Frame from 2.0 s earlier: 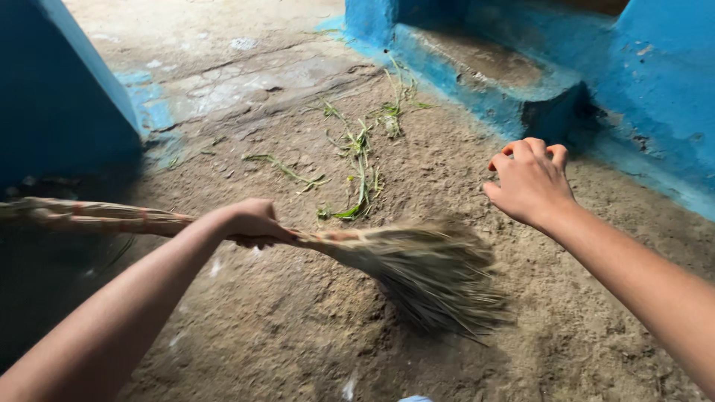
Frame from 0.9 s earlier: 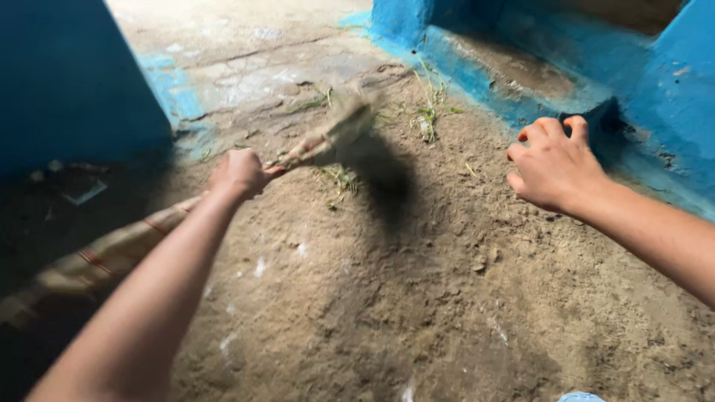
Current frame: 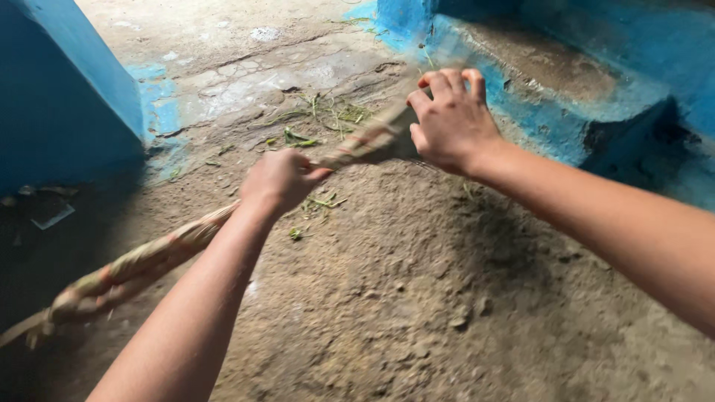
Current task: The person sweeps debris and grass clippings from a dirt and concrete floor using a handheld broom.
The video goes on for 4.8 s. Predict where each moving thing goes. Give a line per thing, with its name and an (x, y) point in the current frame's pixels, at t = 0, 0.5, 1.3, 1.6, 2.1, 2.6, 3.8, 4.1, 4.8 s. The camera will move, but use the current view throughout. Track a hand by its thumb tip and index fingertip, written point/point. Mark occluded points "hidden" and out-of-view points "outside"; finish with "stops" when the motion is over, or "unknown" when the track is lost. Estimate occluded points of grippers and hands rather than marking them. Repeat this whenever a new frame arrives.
long straw broom with orange bindings: (324, 166) (413, 184) (514, 111) (464, 91) (556, 39) (591, 51) (459, 151) (474, 215) (397, 146)
left hand: (334, 176)/(319, 178) (420, 186)/(396, 179) (518, 118)/(484, 126) (480, 93)/(454, 104) (568, 50)/(538, 34) (411, 15)/outside (315, 101)/(282, 59) (257, 151)/(217, 118) (149, 176)/(107, 136)
right hand: (417, 130)/(420, 105) (453, 152)/(452, 131) (505, 65)/(499, 56) (576, 87)/(559, 89) (571, 85)/(582, 73) (589, 57)/(597, 53) (467, 159)/(499, 169) (485, 218)/(512, 215) (410, 154)/(443, 164)

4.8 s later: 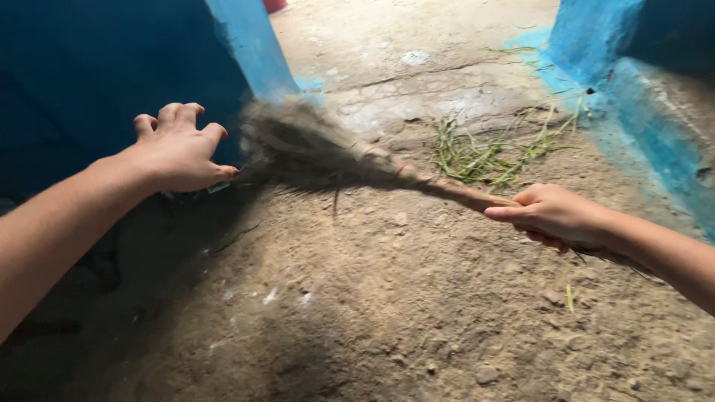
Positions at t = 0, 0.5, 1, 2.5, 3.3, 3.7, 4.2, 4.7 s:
long straw broom with orange bindings: (475, 200) (295, 279) (392, 158) (375, 151) (434, 135) (487, 60) (526, 125) (487, 79)
left hand: (235, 178)/(218, 139) (178, 195)/(160, 155) (123, 145)/(107, 111) (233, 101)/(222, 91) (271, 125)/(252, 114) (297, 122)/(280, 107) (339, 93)/(324, 76) (328, 82)/(315, 67)
right hand: (487, 213)/(527, 236) (314, 286)/(360, 278) (411, 166)/(463, 163) (393, 164)/(414, 161) (447, 143)/(473, 139) (480, 75)/(511, 71) (526, 139)/(563, 139) (490, 94)/(515, 115)

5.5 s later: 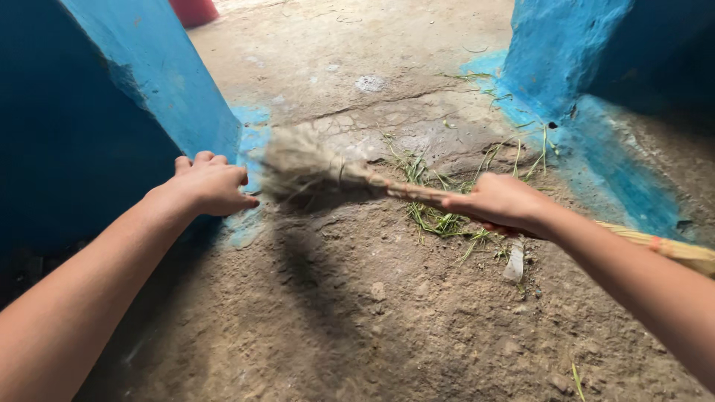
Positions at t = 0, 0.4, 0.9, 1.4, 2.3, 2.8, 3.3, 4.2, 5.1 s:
long straw broom with orange bindings: (441, 200) (397, 235) (207, 350) outside outside outside stops
left hand: (254, 208)/(241, 185) (235, 235)/(219, 217) outside outside outside outside outside unknown
right hand: (445, 202)/(481, 223) (394, 231)/(437, 239) (291, 266)/(343, 258) (134, 380)/(198, 362) outside outside outside unknown

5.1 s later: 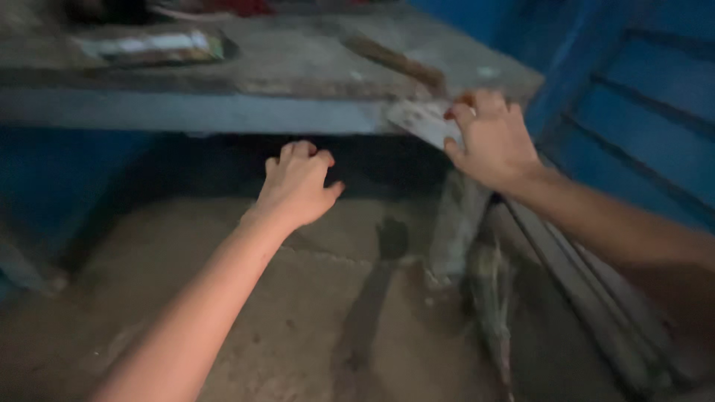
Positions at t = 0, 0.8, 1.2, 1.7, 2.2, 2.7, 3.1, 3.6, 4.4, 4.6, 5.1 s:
long straw broom with orange bindings: (503, 357) (503, 357) outside outside outside outside outside hidden hidden hidden hidden
left hand: (339, 190)/(328, 163) (404, 351)/(401, 311) (446, 349)/(442, 308) (525, 276)/(522, 248) (555, 256)/(561, 224) (712, 215)/(698, 191) outside/(678, 295) outside outside outside outside
right hand: (449, 145)/(450, 118) outside outside outside outside outside outside outside outside outside outside

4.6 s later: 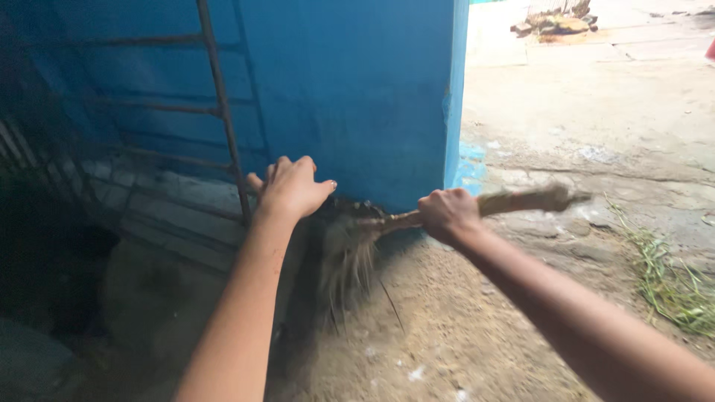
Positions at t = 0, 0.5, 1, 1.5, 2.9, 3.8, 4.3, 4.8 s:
long straw broom with orange bindings: (416, 218) (377, 221) (446, 243) (463, 233) (668, 230) (613, 188) outside (626, 194)
left hand: (331, 185)/(308, 171) (279, 181)/(253, 173) (291, 171)/(259, 163) (332, 163)/(322, 157) (500, 211)/(480, 203) (608, 200)/(582, 204) outside (635, 202)/(597, 200)
right hand: (433, 214)/(438, 220) (384, 224)/(390, 226) (443, 241)/(477, 227) (467, 229)/(500, 224) (658, 246)/(713, 253) outside outside outside

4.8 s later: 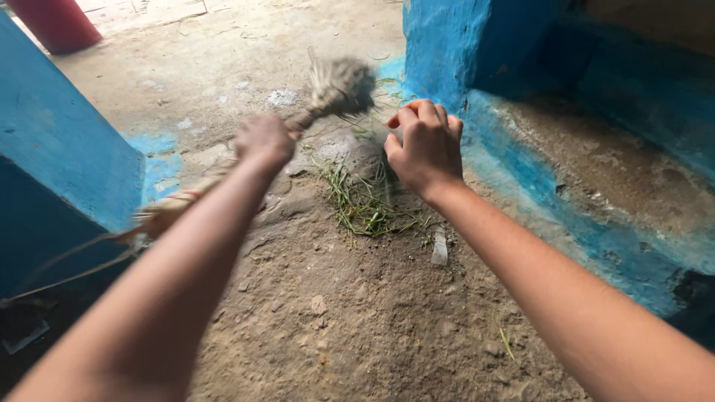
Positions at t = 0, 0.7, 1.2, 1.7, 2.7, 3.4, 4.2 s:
long straw broom with orange bindings: (290, 130) (309, 262) (236, 160) (263, 245) (122, 293) (256, 220) (211, 169)
green grass clippings: (363, 203) (363, 203) (303, 164) (239, 148) stops
left hand: (301, 134)/(274, 147) (312, 270)/(293, 262) (241, 157)/(215, 179) (258, 241)/(237, 247) (118, 300)/(95, 302) (257, 227)/(233, 236) (217, 174)/(186, 197)
right hand: (393, 133)/(395, 125) (348, 169)/(347, 162) (373, 151)/(376, 144) (371, 160)/(372, 154) (336, 177)/(336, 170) (378, 152)/(384, 142) (422, 143)/(426, 139)

